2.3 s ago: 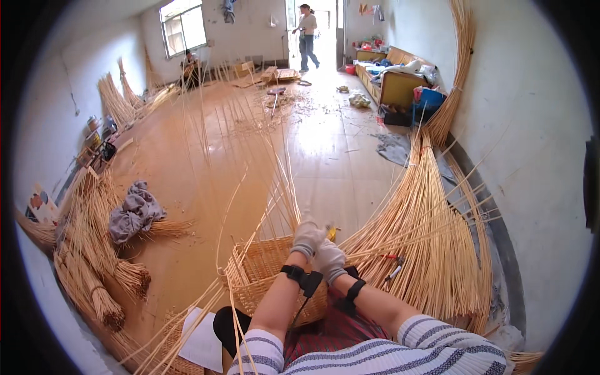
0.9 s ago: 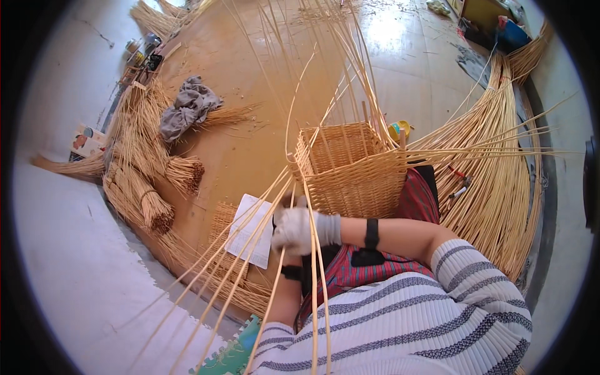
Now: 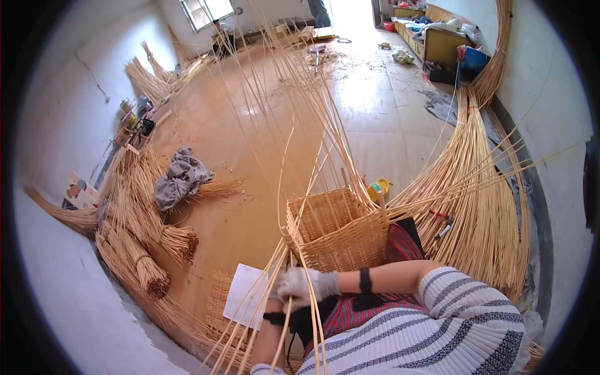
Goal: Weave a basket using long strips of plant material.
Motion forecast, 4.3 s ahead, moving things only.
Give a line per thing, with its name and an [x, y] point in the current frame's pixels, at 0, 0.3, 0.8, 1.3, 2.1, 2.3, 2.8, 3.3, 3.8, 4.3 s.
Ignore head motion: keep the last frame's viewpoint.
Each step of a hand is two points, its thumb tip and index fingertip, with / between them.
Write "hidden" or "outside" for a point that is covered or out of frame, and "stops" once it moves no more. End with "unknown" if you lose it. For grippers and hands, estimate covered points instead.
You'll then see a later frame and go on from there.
left hand: [294, 276]/[289, 257] [302, 272]/[295, 241] [261, 249]/[265, 244] [285, 271]/[287, 262] [310, 260]/[290, 252] [311, 262]/[291, 254] [303, 255]/[287, 248] [308, 262]/[288, 254] [309, 250]/[295, 246] [312, 244]/[292, 238]
right hand: [287, 312]/[290, 299] [302, 325]/[305, 312] [314, 299]/[318, 295] [345, 212]/[337, 219] [349, 215]/[346, 215] [348, 216]/[345, 217] [344, 212]/[340, 212] [346, 218]/[343, 219] [353, 219]/[355, 216] [346, 217]/[346, 212]

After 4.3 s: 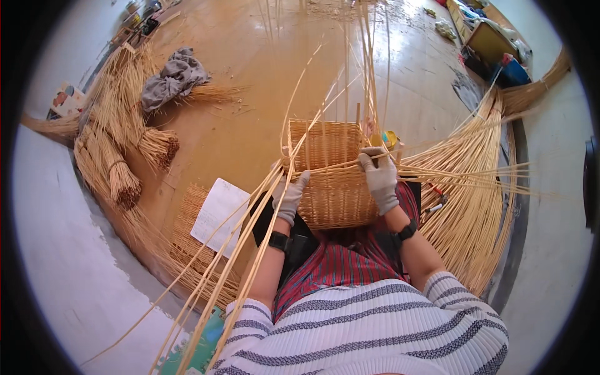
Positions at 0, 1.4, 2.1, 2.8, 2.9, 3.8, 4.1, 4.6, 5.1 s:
left hand: [310, 174]/[289, 161] [300, 170]/[296, 164] [300, 193]/[297, 188] [334, 158]/[333, 163] [332, 158]/[330, 162] [351, 147]/[342, 143] [367, 153]/[362, 163] [361, 166]/[357, 153] [277, 197]/[271, 188]
right hand: [360, 156]/[361, 151] [346, 182]/[345, 166] [335, 198]/[331, 178] [380, 176]/[381, 162] [373, 187]/[371, 169] [406, 161]/[407, 158] [373, 105]/[383, 78] [376, 173]/[384, 142] [365, 174]/[370, 148]

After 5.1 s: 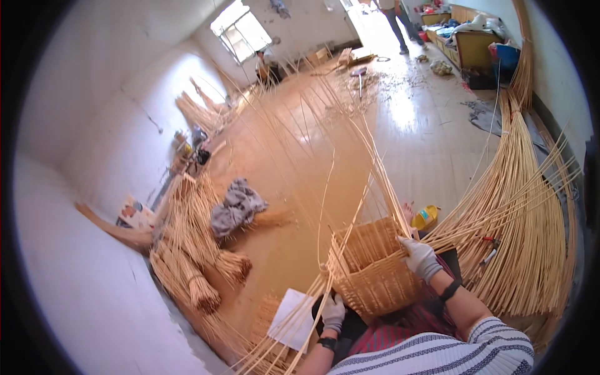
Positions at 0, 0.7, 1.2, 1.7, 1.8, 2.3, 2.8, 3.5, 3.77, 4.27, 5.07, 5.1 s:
woven wicker basket with long loose strips: [373, 267] [375, 266] [377, 267] [378, 267] [378, 267] [378, 268] [377, 267] [382, 260] stops
left hand: [336, 295]/[330, 288] [343, 293]/[335, 287] [344, 293]/[334, 286] [345, 293]/[336, 288] [344, 293]/[335, 287] [345, 293]/[336, 287] [344, 293]/[334, 286] [347, 291]/[339, 287] [344, 285]/[340, 281] [345, 291]/[332, 279] stops
right hand: [401, 259]/[399, 236] [405, 260]/[400, 235] [405, 260]/[402, 238] [409, 259]/[405, 230] [408, 260]/[404, 230] [407, 261]/[406, 231] [407, 259]/[405, 230] [329, 247]/[342, 243] [330, 247]/[348, 242] [329, 249]/[335, 239] [319, 252]/[320, 220] [319, 251]/[320, 220]

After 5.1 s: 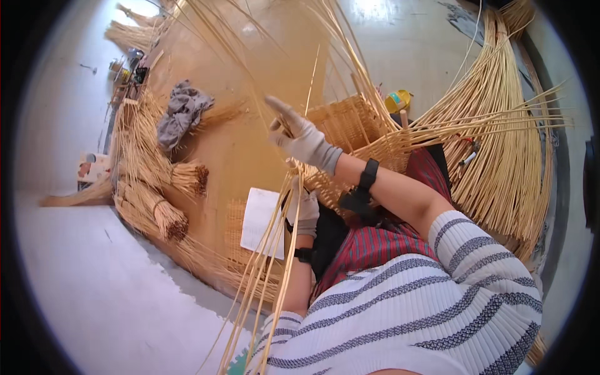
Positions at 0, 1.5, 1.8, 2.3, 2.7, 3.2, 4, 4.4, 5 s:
woven wicker basket with long loose strips: [354, 148] [349, 156] [345, 157] [346, 158] [339, 159] [349, 160] stops
left hand: [312, 191]/[297, 177] [310, 190]/[299, 177] [309, 192]/[300, 184] [322, 157]/[321, 159] [321, 156]/[316, 164] [316, 151]/[300, 149] [350, 135]/[354, 143] [371, 145]/[361, 119] [377, 170]/[374, 151]
right hand: [274, 144]/[269, 103] [326, 156]/[325, 153] [355, 164]/[351, 163] [362, 154]/[368, 147] [312, 112]/[308, 85] [381, 133]/[381, 129] [339, 103]/[338, 65] [428, 119]/[428, 117] [402, 119]/[401, 98]

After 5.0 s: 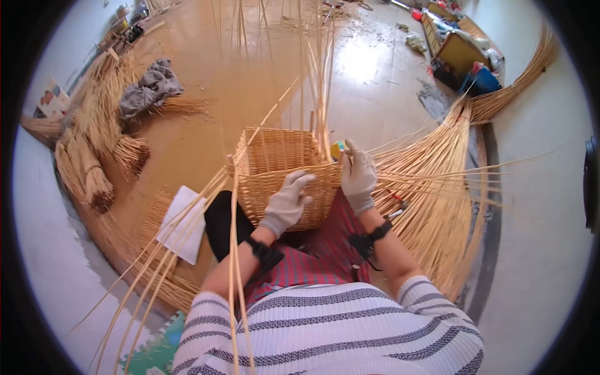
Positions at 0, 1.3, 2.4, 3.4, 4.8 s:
left hand: [309, 196]/[311, 178] [233, 185]/[236, 183] [228, 199]/[224, 175] [248, 179]/[230, 161] [282, 168]/[281, 167]
right hand: [345, 158]/[350, 140] [194, 205]/[186, 197] [225, 273]/[221, 255] [301, 166]/[302, 161] [307, 151]/[310, 145]

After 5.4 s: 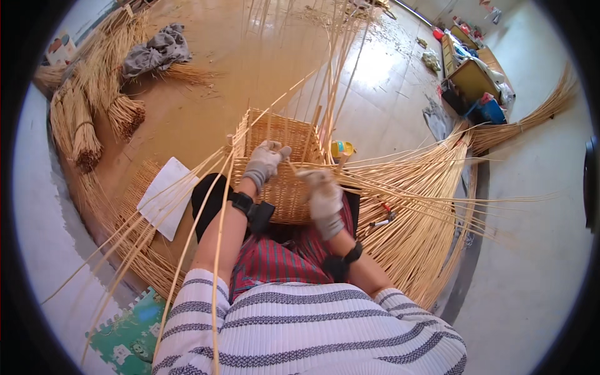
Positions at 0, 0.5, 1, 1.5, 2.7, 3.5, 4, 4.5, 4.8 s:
left hand: [290, 149]/[280, 146] [308, 159]/[307, 159] [316, 163]/[308, 158] [317, 178]/[323, 164] [243, 169]/[230, 159] [241, 172]/[233, 167] [240, 173]/[226, 164] [244, 173]/[225, 163] [239, 176]/[219, 166]
right hand: [314, 172]/[307, 172] [361, 163]/[365, 159] [360, 188]/[362, 179] [351, 166]/[353, 155] [312, 169]/[331, 143] [286, 203]/[282, 186] [287, 204]/[279, 189] [339, 201]/[337, 198] [337, 202]/[335, 198]

